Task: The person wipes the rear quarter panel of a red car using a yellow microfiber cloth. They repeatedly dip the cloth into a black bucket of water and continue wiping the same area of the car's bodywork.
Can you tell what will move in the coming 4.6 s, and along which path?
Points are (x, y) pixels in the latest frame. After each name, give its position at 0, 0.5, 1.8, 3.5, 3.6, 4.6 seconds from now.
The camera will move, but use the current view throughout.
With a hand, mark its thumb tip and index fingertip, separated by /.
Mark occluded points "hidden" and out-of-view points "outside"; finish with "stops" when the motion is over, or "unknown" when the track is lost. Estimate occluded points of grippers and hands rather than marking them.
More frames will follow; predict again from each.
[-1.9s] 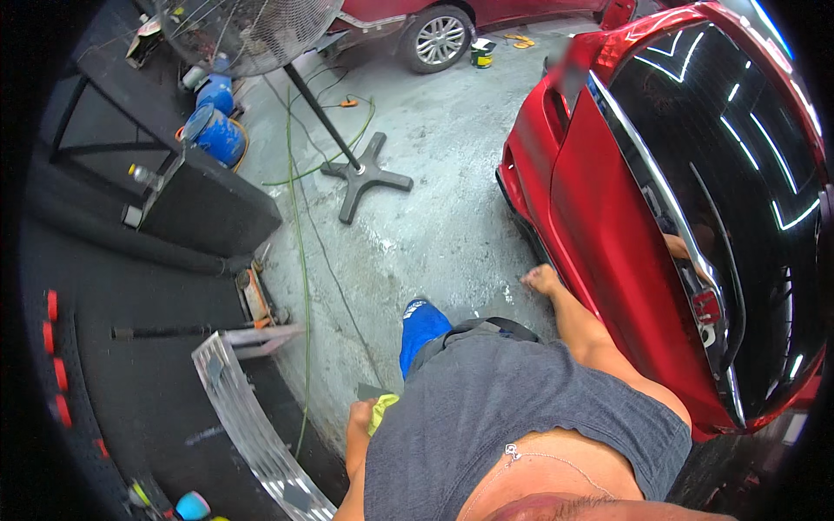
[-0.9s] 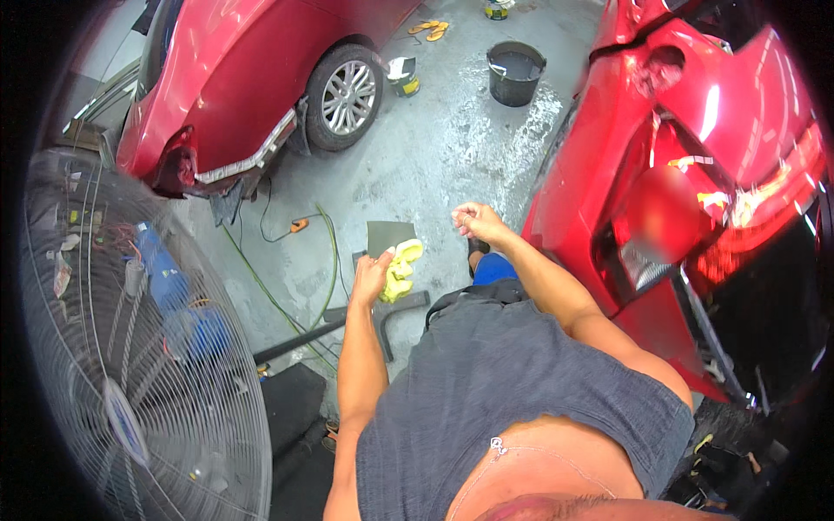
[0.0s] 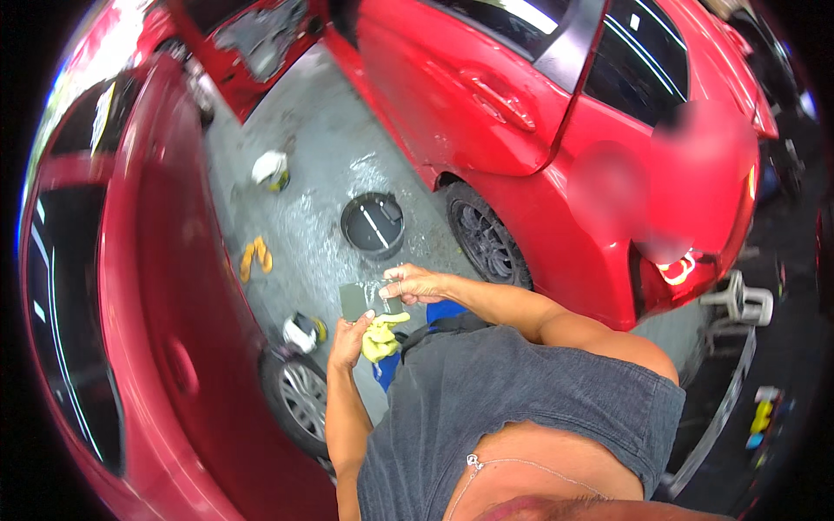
yellow microfiber cloth: (380, 339) (330, 218) (358, 215) (473, 77) (483, 77) (572, 92)
dark gray sandpaper sheet: (369, 300) (346, 190) (377, 234) (472, 126) (476, 127) (548, 147)
left hand: (372, 315)/(377, 312) (339, 199)/(343, 201) (353, 222)/(362, 218) (478, 75)/(491, 83) (495, 76)/(507, 84) (596, 90)/(603, 99)
right hand: (381, 292)/(390, 292) (353, 184)/(353, 193) (379, 242)/(376, 238) (464, 96)/(483, 113) (474, 100)/(494, 118) (530, 136)/(558, 157)

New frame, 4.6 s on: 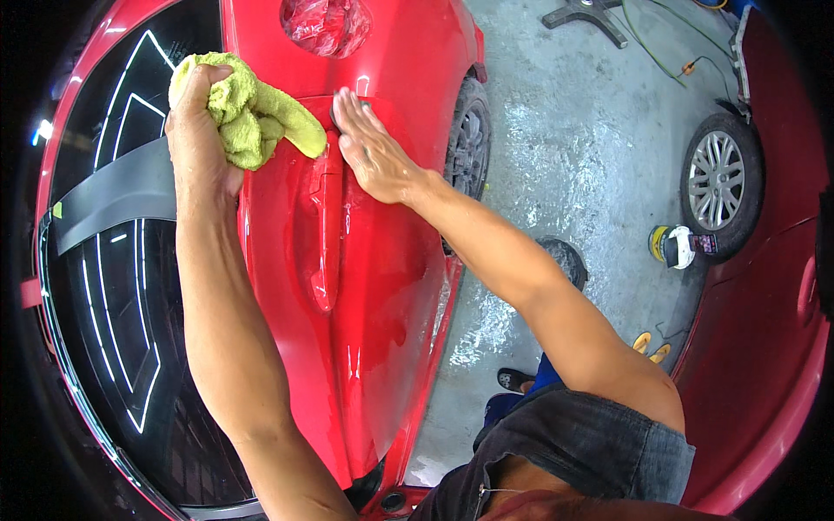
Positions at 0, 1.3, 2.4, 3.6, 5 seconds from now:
yellow microfiber cloth: (245, 112) (160, 122) (201, 135) (283, 138) (255, 428)
dark gray sandpaper sheet: (341, 115) (317, 106) (282, 156) (362, 125) (331, 372)
left hand: (221, 68)/(229, 65) (151, 87)/(157, 80) (197, 111)/(189, 89) (294, 113)/(275, 111) (253, 424)/(246, 409)
right hand: (347, 142)/(342, 101) (314, 144)/(295, 103) (242, 218)/(257, 151) (355, 183)/(362, 137) (323, 386)/(327, 357)

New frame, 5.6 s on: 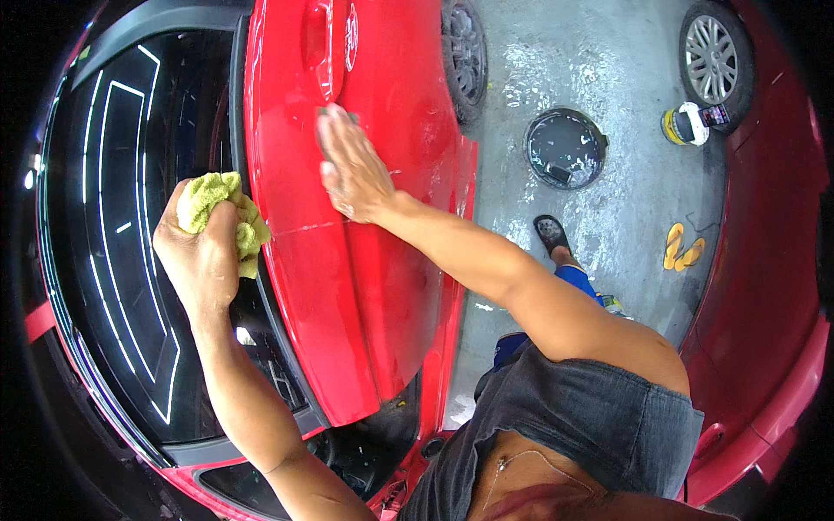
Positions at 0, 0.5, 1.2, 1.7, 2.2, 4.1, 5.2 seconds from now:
yellow microfiber cloth: (227, 216) (274, 180) (292, 219) (319, 178) (353, 150) (408, 150) (516, 164)
dark gray sandpaper sheet: (339, 120) (390, 47) (390, 4) (395, 12) (405, 49) hidden hidden
left hand: (225, 207)/(230, 190) (270, 192)/(277, 152) (309, 231)/(296, 205) (333, 192)/(332, 174) (361, 158)/(362, 145) (414, 145)/(395, 134) (525, 180)/(516, 170)
right hand: (323, 174)/(324, 127) (366, 75)/(392, 47) (361, 35)/(381, 8) (365, 42)/(385, 13) (377, 77)/(393, 49) (465, 209)/(462, 213) (551, 147)/(556, 129)

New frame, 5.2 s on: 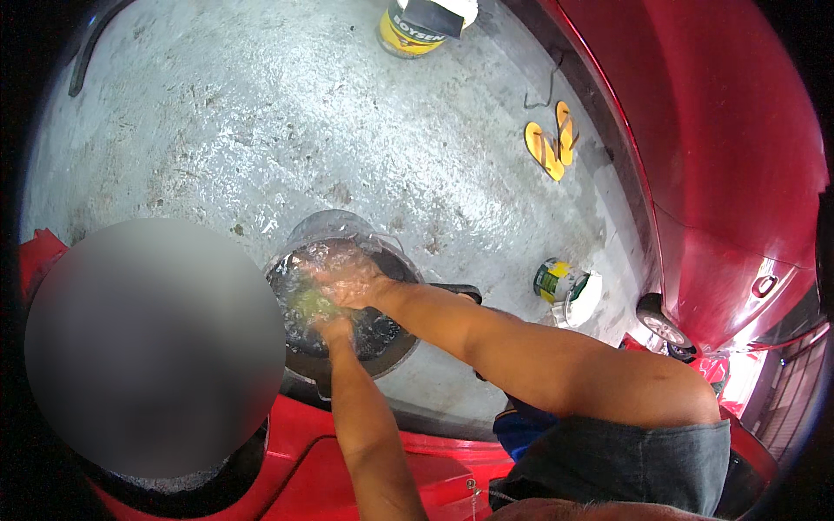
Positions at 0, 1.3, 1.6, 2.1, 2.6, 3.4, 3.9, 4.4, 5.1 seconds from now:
yellow microfiber cloth: (314, 306) (339, 380) (397, 476) hidden hidden hidden hidden hidden hidden
left hand: (343, 309)/(322, 308) (310, 408)/(303, 361) (373, 509)/(357, 469) unknown
right hand: (321, 291)/(295, 258) (355, 296)/(350, 251) (385, 379)/(373, 324) outside unknown

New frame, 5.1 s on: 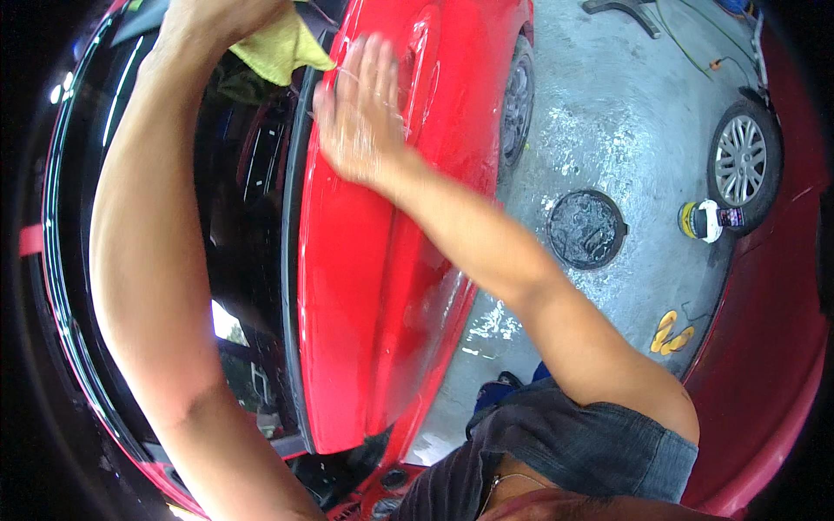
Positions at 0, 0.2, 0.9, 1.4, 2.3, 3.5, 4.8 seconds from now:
yellow microfiber cloth: (279, 46) (277, 139) (292, 405) (293, 446) (304, 448) (302, 418) (331, 398)
dark gray sandpaper sheet: hidden hidden hidden hidden (338, 420) (359, 415) (386, 332)
left hand: outside (299, 67)/(288, 55) (284, 389)/(273, 371) (277, 441)/(264, 427) (291, 441)/(278, 428) (289, 411)/(277, 396) (358, 413)/(341, 398)
right hand: (319, 96)/(364, 46) (316, 209)/(329, 149) (328, 364)/(321, 331) (319, 397)/(307, 377) (342, 442)/(323, 429) (348, 438)/(344, 420) (363, 358)/(375, 326)

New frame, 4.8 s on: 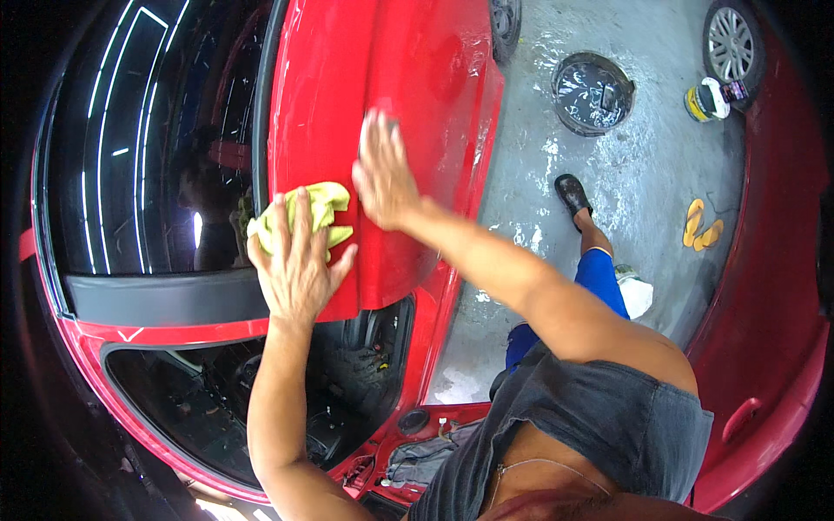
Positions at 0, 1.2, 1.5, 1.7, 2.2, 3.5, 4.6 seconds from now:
yellow microfiber cloth: (308, 219) (264, 34) (243, 120) (242, 187) (270, 288) (297, 82) (308, 204)
dark gray sandpaper sheet: (383, 128) (331, 137) (317, 141) hidden hidden hidden hidden
left hand: (345, 247)/(321, 219) (264, 15)/(255, 10) (246, 90)/(240, 64) (236, 170)/(235, 143) (261, 262)/(254, 246) (297, 33)/(274, 56) (287, 176)/(277, 193)
right hand: (354, 169)/(370, 122) outside (297, 202)/(286, 148) (301, 55)/(324, 12) (293, 245)/(289, 202) (352, 70)/(384, 25) (382, 268)/(405, 232)

